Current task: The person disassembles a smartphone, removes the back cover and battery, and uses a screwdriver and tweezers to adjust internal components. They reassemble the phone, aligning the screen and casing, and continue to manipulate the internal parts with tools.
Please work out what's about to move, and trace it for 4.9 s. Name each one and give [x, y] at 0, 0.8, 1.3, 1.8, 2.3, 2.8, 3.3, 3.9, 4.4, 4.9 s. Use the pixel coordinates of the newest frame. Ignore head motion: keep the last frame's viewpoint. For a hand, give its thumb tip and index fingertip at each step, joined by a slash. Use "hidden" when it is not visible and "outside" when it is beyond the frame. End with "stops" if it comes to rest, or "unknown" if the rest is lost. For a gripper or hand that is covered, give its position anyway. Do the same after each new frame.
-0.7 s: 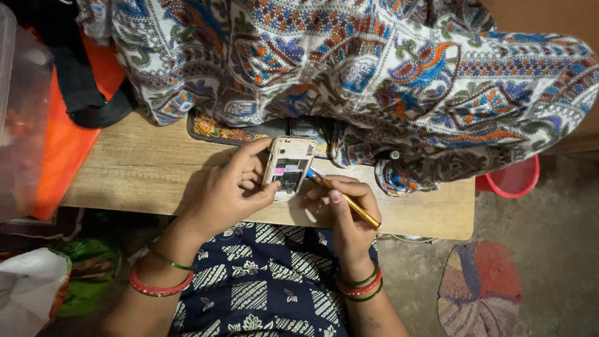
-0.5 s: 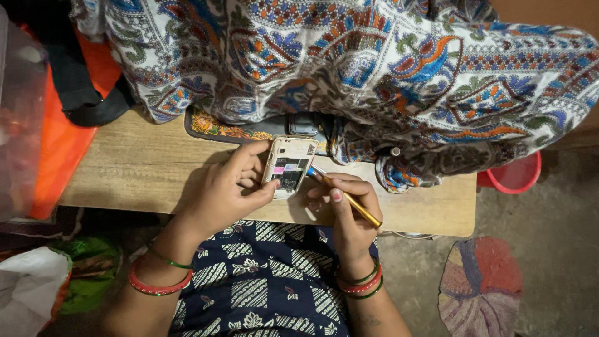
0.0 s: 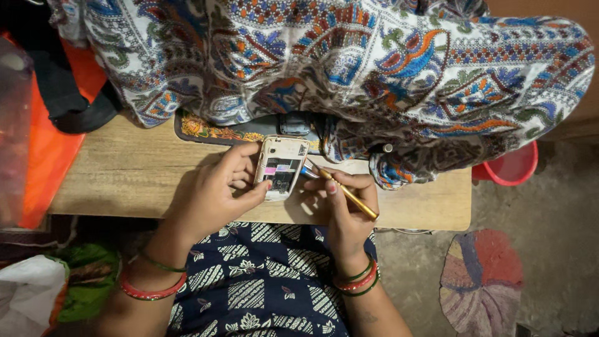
gold screwdriver: [346, 192] [348, 190] [343, 192] [338, 188] [340, 198] [300, 208] [305, 210] [329, 199] [333, 169] [331, 166]
right hand: [332, 185]/[338, 180] [338, 184]/[339, 178] [331, 190]/[335, 182] [326, 185]/[330, 177] [323, 186]/[332, 179] [283, 196]/[293, 190] [285, 198]/[295, 191] [315, 188]/[318, 181] [325, 172]/[330, 152] [330, 171]/[333, 154]

